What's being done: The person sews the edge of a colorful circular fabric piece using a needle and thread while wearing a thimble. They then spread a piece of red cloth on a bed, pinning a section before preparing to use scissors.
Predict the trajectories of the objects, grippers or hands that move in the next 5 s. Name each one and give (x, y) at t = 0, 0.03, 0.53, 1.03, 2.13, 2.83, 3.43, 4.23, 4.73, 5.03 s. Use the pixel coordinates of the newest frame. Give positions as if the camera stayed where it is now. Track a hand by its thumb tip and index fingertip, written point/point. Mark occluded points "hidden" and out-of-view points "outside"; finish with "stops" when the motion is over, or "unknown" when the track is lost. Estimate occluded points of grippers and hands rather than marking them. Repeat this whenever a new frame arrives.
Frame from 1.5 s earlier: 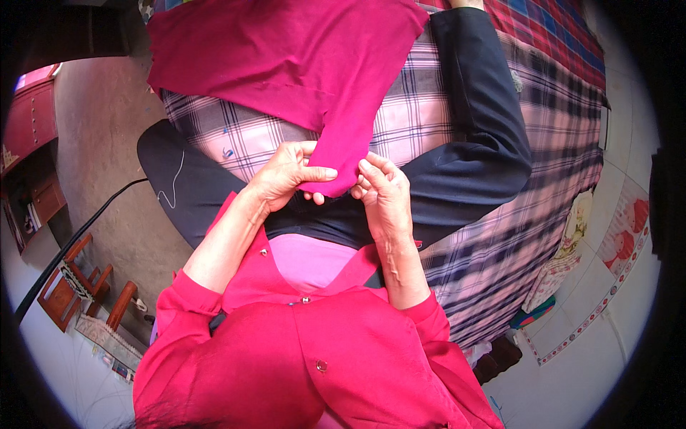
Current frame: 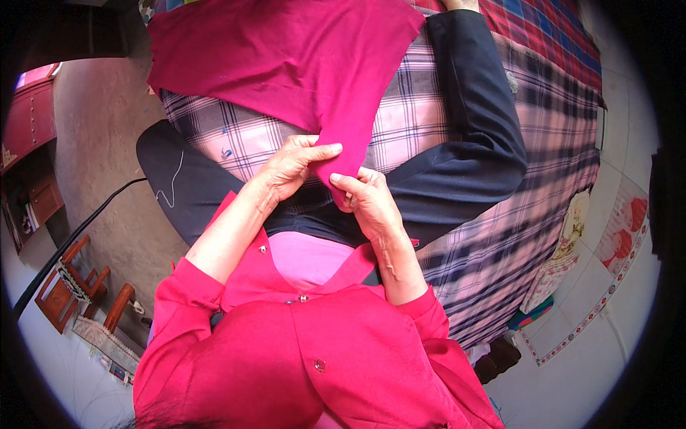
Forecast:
large dark metal scissors: hidden hidden hidden hidden hidden hidden hidden hidden (509, 211) (406, 217)
left hand: (336, 147)/(344, 147) (335, 146)/(343, 146) (336, 153)/(345, 144) (337, 151)/(348, 142) (326, 133)/(334, 128) (321, 125)/(340, 132) (330, 149)/(334, 141) (335, 156)/(329, 134) (317, 152)/(321, 136) (312, 150)/(318, 134)
right hand: (336, 176)/(336, 181) (336, 175)/(337, 181) (339, 178)/(335, 187) (348, 188)/(346, 160) (347, 156)/(348, 152) (348, 147)/(349, 144) (527, 190)/(529, 180) (455, 221)/(459, 212) (525, 247)/(474, 233) (425, 243)/(412, 249)

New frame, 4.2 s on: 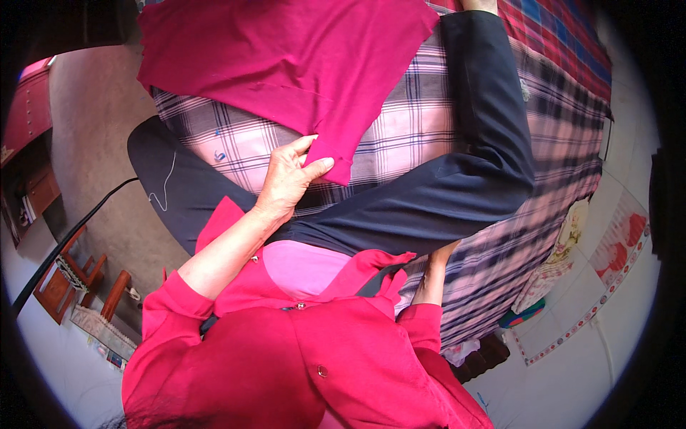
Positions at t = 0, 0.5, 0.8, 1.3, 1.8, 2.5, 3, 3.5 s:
magenta-red cloth: (305, 64) (305, 67) (300, 62) (291, 60) (283, 62) (282, 66) stops
large dark metal scissors: hidden (509, 234) (404, 233) (386, 212) (376, 199) (378, 201) (377, 201) (369, 196)
left hand: (333, 162)/(328, 136) (314, 160)/(318, 140) (308, 159)/(316, 139) (305, 166)/(311, 145) (299, 170)/(306, 146) stops
right hand: (453, 223)/(456, 213) (520, 273)/(471, 251) (422, 265)/(408, 263) (392, 245)/(402, 241) (382, 227)/(407, 226) (380, 221)/(412, 224) (380, 225)/(413, 227) (370, 220)/(406, 218)

